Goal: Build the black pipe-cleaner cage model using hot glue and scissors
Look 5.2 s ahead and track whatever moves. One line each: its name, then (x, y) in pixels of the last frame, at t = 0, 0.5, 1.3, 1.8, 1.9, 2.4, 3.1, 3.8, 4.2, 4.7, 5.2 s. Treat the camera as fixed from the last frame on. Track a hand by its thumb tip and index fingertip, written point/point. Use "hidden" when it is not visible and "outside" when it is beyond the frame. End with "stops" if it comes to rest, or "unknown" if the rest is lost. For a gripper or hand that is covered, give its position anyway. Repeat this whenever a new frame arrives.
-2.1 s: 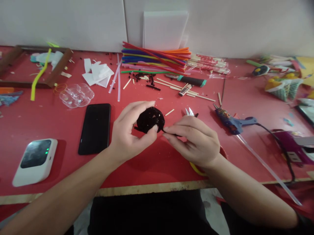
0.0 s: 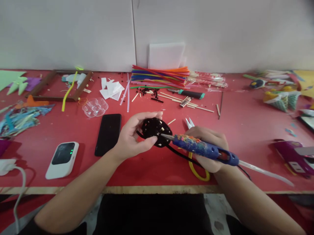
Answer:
left hand: (157, 140)/(156, 117) (157, 141)/(158, 117) (157, 141)/(157, 119) (156, 142)/(155, 117) (156, 142)/(155, 117) (155, 141)/(155, 118) (146, 129)/(156, 114) stops
right hand: (192, 147)/(186, 145) (188, 148)/(186, 147) (190, 146)/(189, 147) (191, 146)/(189, 146) (191, 145)/(189, 146) (192, 145)/(191, 147) (193, 148)/(192, 147) (193, 148)/(193, 147) (193, 147)/(194, 147) stops

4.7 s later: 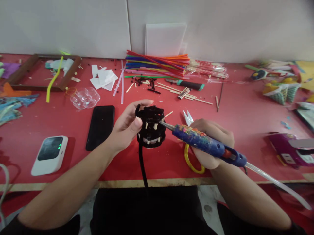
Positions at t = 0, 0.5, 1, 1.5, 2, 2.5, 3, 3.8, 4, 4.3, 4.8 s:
black pipe-cleaner cage model: (151, 127) (151, 127) (149, 123) (147, 118) (144, 118) (144, 122) (145, 126) (144, 133) (144, 136) (148, 142) (157, 135)
blue hot glue gun: (205, 143) (207, 141) (210, 112) (217, 122) (217, 125) stops
left hand: (139, 119)/(153, 104) (138, 120)/(153, 105) (140, 114)/(152, 102) (143, 111)/(146, 101) (151, 118)/(143, 103) (146, 114)/(146, 104) (144, 117)/(150, 107) (141, 119)/(157, 112) (141, 125)/(158, 116) (140, 143)/(160, 121) (148, 126)/(154, 108)
right hand: (191, 141)/(192, 142) (190, 139)/(194, 140) (199, 120)/(200, 117) (238, 121)/(220, 117) (163, 127)/(161, 126) (165, 118)/(166, 121) (165, 121)/(166, 124) (164, 124)/(163, 126) (162, 128)/(164, 123) (164, 136)/(162, 128) (169, 129)/(169, 125)

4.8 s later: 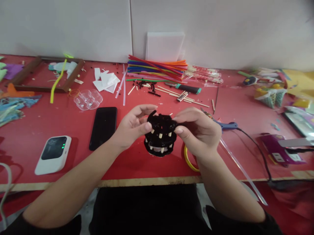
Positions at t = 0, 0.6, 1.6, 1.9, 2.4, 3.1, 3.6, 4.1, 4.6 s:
black pipe-cleaner cage model: (160, 134) (157, 125) (156, 125) (155, 125) (156, 122) (157, 121) (155, 118) (153, 120) (149, 116)
left hand: (152, 126)/(156, 109) (141, 126)/(157, 108) (165, 148)/(163, 114) (163, 144)/(160, 113) (161, 133)/(156, 111) (160, 134)/(158, 110) (163, 138)/(152, 102) (164, 139)/(152, 106) (161, 136)/(138, 97)
right hand: (171, 128)/(172, 124) (167, 132)/(172, 127) (164, 135)/(166, 134) (163, 130)/(165, 128) (165, 124)/(168, 123) (163, 126)/(169, 127) (164, 126)/(167, 126) (162, 126)/(164, 126) (162, 134)/(162, 128)

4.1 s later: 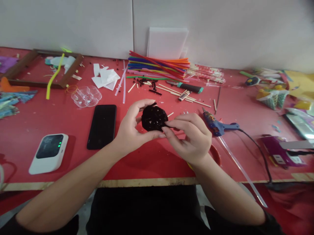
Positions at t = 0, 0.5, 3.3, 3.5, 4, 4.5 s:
black pipe-cleaner cage model: (155, 119) (150, 114) (158, 120) (158, 120) (159, 121) (159, 123)
blue hot glue gun: (217, 125) (217, 125) (211, 142) (208, 144) (210, 144) (216, 145)
left hand: (166, 139)/(154, 104) (162, 136)/(139, 95) (156, 132)/(159, 102) (156, 131)/(159, 102) (155, 132)/(159, 101) (153, 135)/(161, 102)
right hand: (164, 126)/(166, 126) (163, 134)/(164, 127) (184, 144)/(185, 139) (186, 144)/(188, 142) (190, 145)/(192, 143) (197, 146)/(197, 146)

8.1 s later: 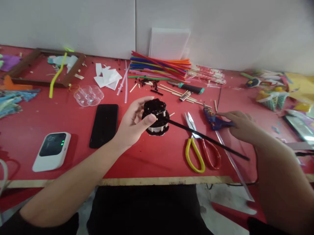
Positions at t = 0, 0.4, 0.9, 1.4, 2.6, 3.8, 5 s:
black pipe-cleaner cage model: (156, 117) (152, 113) (156, 118) (158, 124) (161, 131) (160, 121) (159, 124)
left hand: (155, 119)/(153, 102) (157, 115)/(146, 100) (162, 116)/(153, 104) (159, 117)/(157, 110) (153, 119)/(169, 112) (164, 134)/(163, 107) (166, 148)/(167, 113)

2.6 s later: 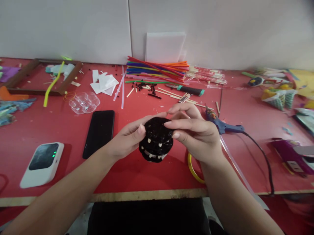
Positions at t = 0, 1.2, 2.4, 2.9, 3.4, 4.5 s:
black pipe-cleaner cage model: (156, 139) (156, 128) (154, 131) (154, 132) (150, 127) (150, 125)
left hand: (146, 127)/(166, 117) (161, 141)/(159, 112) (163, 157)/(163, 118) (164, 160)/(164, 120) (163, 154)/(152, 100) (159, 137)/(154, 112)
right hand: (170, 133)/(165, 127) (166, 130)/(164, 124) (166, 134)/(163, 125) (164, 134)/(161, 128) (165, 130)/(161, 124) (163, 131)/(160, 132)

